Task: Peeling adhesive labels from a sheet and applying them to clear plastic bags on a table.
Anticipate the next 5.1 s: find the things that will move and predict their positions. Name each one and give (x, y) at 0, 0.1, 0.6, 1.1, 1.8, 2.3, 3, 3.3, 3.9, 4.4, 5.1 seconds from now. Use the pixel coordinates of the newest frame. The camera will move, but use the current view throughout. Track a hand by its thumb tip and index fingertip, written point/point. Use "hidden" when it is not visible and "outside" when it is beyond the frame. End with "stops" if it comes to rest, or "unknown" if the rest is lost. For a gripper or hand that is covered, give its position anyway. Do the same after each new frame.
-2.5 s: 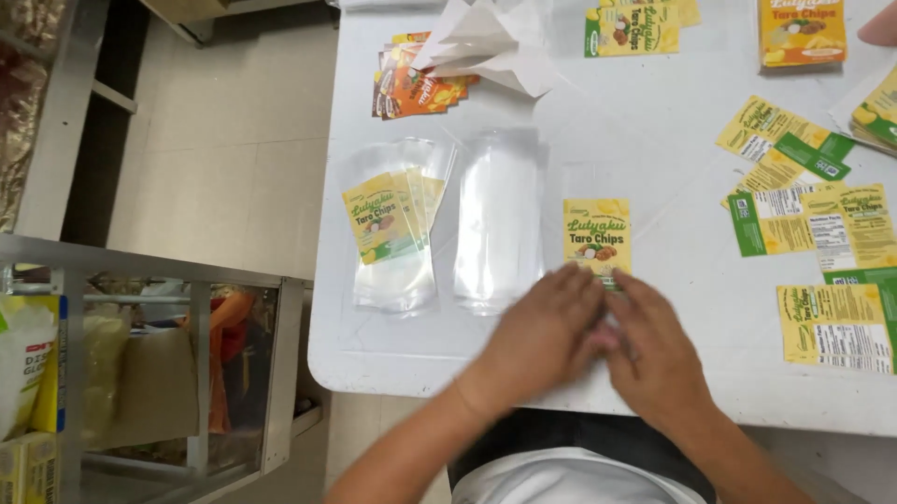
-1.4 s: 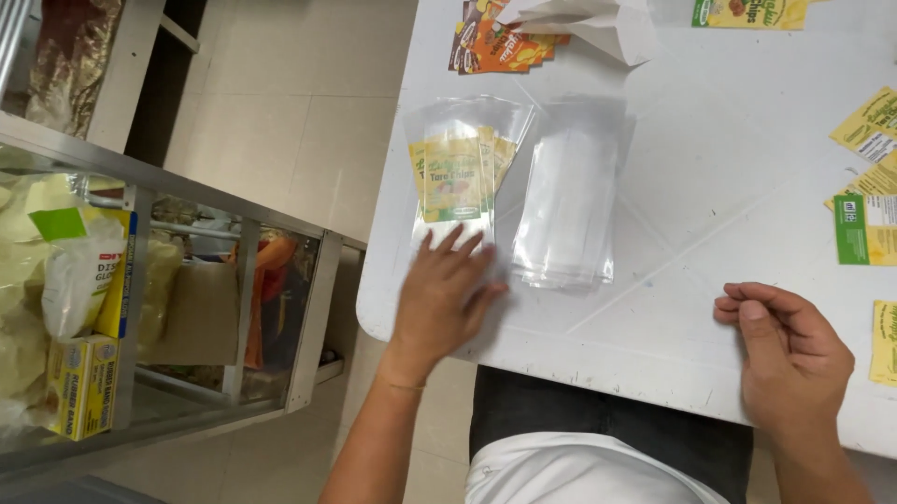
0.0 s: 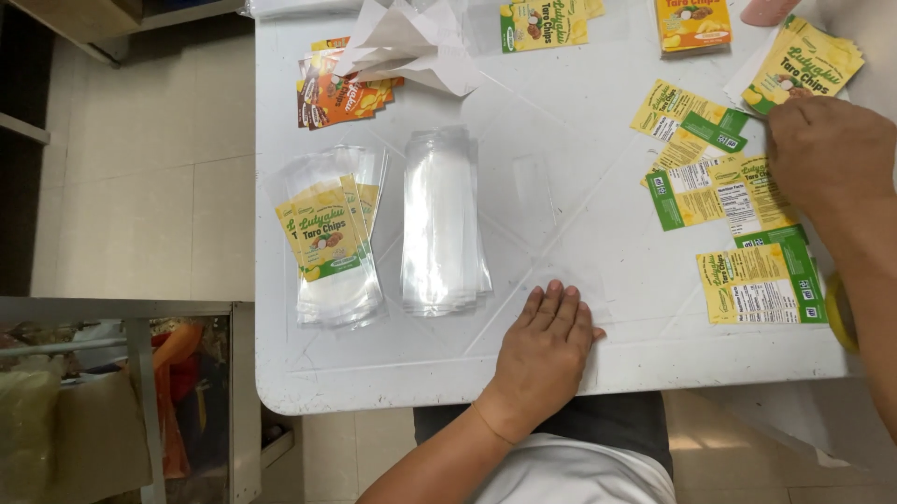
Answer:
yellow taro chips label: (802, 70) (803, 69) (778, 111) (582, 285) (558, 300) (562, 299) (563, 299) (563, 299) (579, 268) (584, 266) (577, 314)
left hand: (602, 332)/(586, 308) (599, 334)/(585, 308) (618, 343)/(587, 299) (544, 302)/(557, 303) (595, 310)/(549, 318) (597, 309)/(551, 320) (594, 299)/(549, 317) (597, 294)/(551, 314) (595, 303)/(590, 296) (599, 304)/(602, 309) (567, 299)/(575, 304)
right hand: (784, 118)/(787, 136) (792, 103)/(792, 137) (799, 134)/(767, 128) (608, 293)/(615, 271) (612, 320)/(630, 292) (615, 321)/(637, 294) (615, 315)/(637, 291) (616, 307)/(642, 286) (632, 301)/(669, 274) (620, 307)/(638, 294) (609, 333)/(575, 305)

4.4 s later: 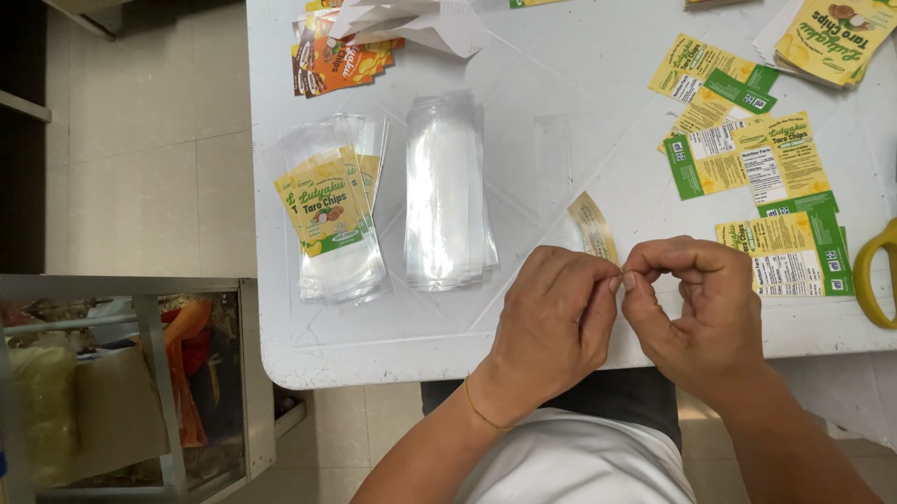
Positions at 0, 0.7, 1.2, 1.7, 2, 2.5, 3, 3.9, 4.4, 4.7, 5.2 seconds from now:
yellow taro chips label: (593, 238) (584, 288) (592, 280) (575, 205) (574, 194) (573, 191) (573, 194) stops
left hand: (607, 279)/(611, 284) (573, 274)/(582, 279) (582, 252)/(580, 244) (568, 212)/(533, 174) (559, 208)/(553, 192) (561, 216)/(558, 191) (568, 225)/(556, 202) (563, 223)/(560, 197) stops
right hand: (630, 282)/(650, 268) (618, 309)/(583, 280) (609, 271)/(597, 268) (592, 214)/(611, 212) (601, 214)/(618, 211) (604, 208)/(618, 207) (598, 214)/(615, 212) (597, 217)/(614, 214) (597, 218)/(615, 213) (598, 218)/(616, 211) (591, 176)/(612, 166)

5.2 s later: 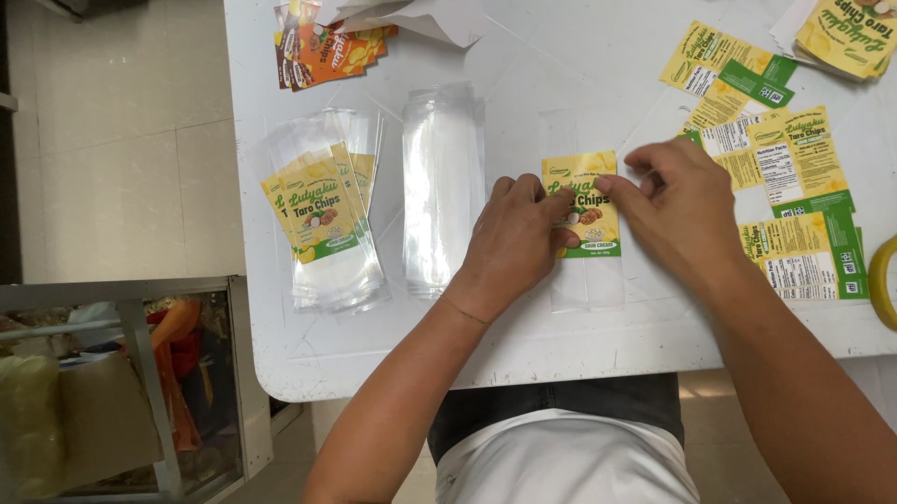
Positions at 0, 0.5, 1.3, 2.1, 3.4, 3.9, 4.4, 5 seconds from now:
clear plastic bag: (582, 213) (582, 213) (582, 213) (579, 227) (310, 234) (315, 227) stops
yellow taro chips label: (582, 206) (582, 207) (583, 194) (578, 221) (308, 227) (315, 227) stops
white label backing paper: hidden (618, 148) (571, 218) outside hidden hidden hidden hidden
clear plastic bag: (442, 193) (442, 193) (442, 193) (442, 193) (442, 208) (562, 232) (589, 232) (587, 219)
yellow taro chips label: hidden hidden outside outside outside outside outside (893, 10)
left hand: (572, 230)/(569, 200) (574, 234)/(570, 197) (555, 231)/(529, 151) outside (387, 316)/(356, 285) (457, 311)/(439, 278) (610, 332)/(598, 290) (648, 330)/(627, 286)
right hand: (602, 181)/(624, 170) (624, 138)/(634, 145) (597, 183)/(587, 168) (542, 331)/(554, 277) (451, 310)/(450, 259) (561, 264)/(545, 240) (606, 313)/(630, 266) (857, 94)/(855, 84)

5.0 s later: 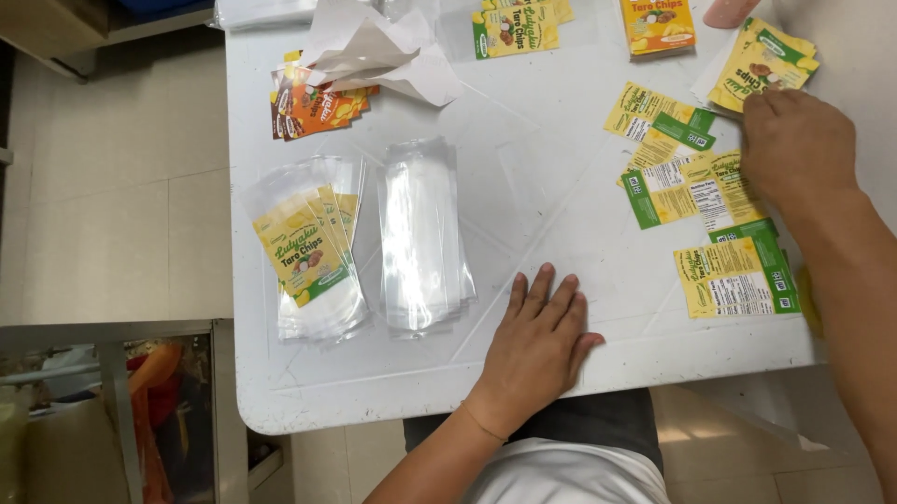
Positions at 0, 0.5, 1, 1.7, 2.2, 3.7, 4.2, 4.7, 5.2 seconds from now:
yellow taro chips label: hidden hidden (588, 343) (559, 332) (506, 315) (565, 335) (521, 308) (524, 313) (523, 315)
yellow taro chips label: (762, 69) (711, 149) (591, 336) (580, 310) (770, 74) (747, 72) stops
left hand: (601, 337)/(581, 299) (570, 328)/(562, 322) (586, 337)/(556, 270) (570, 315)/(566, 314) (506, 309)/(514, 294) (536, 323)/(538, 339) (518, 303)/(518, 299) (555, 299)/(535, 312) (562, 308)/(532, 317)
right hand: (765, 135)/(762, 127) (772, 143)/(761, 115) (630, 321)/(587, 334) (583, 314)/(591, 295) (810, 81)/(828, 79) (574, 322)/(560, 309) (562, 302)/(558, 275) (579, 315)/(580, 291) (580, 315)/(596, 293)

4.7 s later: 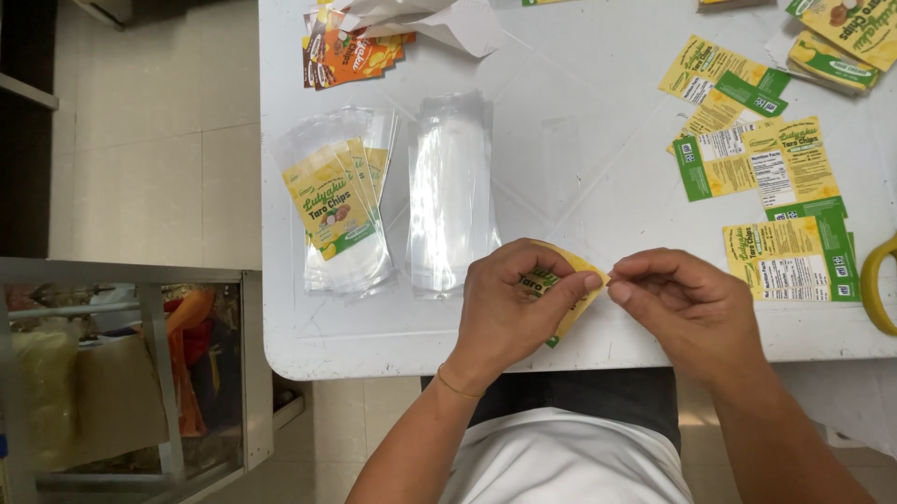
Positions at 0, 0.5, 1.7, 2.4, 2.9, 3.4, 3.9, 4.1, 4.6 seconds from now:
yellow taro chips label: (559, 287) (558, 290) (567, 285) (569, 282) (594, 246) (618, 241) (608, 290) (597, 295) (598, 264)
left hand: (596, 275)/(573, 287) (603, 285)/(569, 292) (603, 277)/(581, 294) (607, 274)/(578, 293) (615, 278)/(607, 280) (613, 280)/(620, 281) (606, 286)/(605, 289) (589, 268)/(593, 270) (590, 235)/(581, 233)
right hand: (618, 294)/(622, 269) (619, 294)/(640, 271) (623, 294)/(641, 269) (623, 288)/(648, 267) (645, 278)/(688, 249) (636, 285)/(633, 284) (648, 267)/(658, 248) (615, 300)/(595, 276) (611, 261)/(615, 268)

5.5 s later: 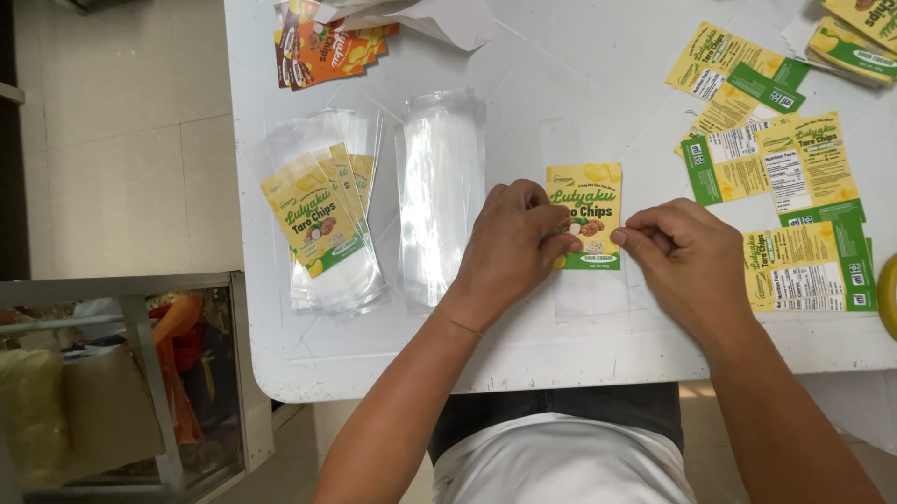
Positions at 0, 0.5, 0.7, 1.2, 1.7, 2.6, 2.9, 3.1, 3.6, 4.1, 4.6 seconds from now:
yellow taro chips label: (584, 216) (583, 217) (584, 217) (583, 217) (584, 217) (585, 218) (585, 217) (585, 218) (585, 219) (589, 223) (607, 210)
left hand: (577, 240)/(567, 224) (583, 244)/(575, 207) (583, 245)/(574, 212) (583, 244)/(574, 206) (583, 246)/(575, 205) (583, 246)/(576, 207) (583, 245)/(574, 208) (583, 245)/(575, 206) (578, 240)/(576, 207) (554, 238)/(570, 194) (577, 203)/(535, 134)
right hand: (617, 232)/(626, 232) (618, 232)/(626, 230) (617, 231)/(627, 229) (617, 231)/(628, 231) (617, 232)/(627, 231) (618, 233)/(629, 233) (619, 233)/(627, 233) (622, 227)/(628, 226) (601, 171)/(635, 156) (609, 200)/(600, 196) (610, 201)/(600, 192)

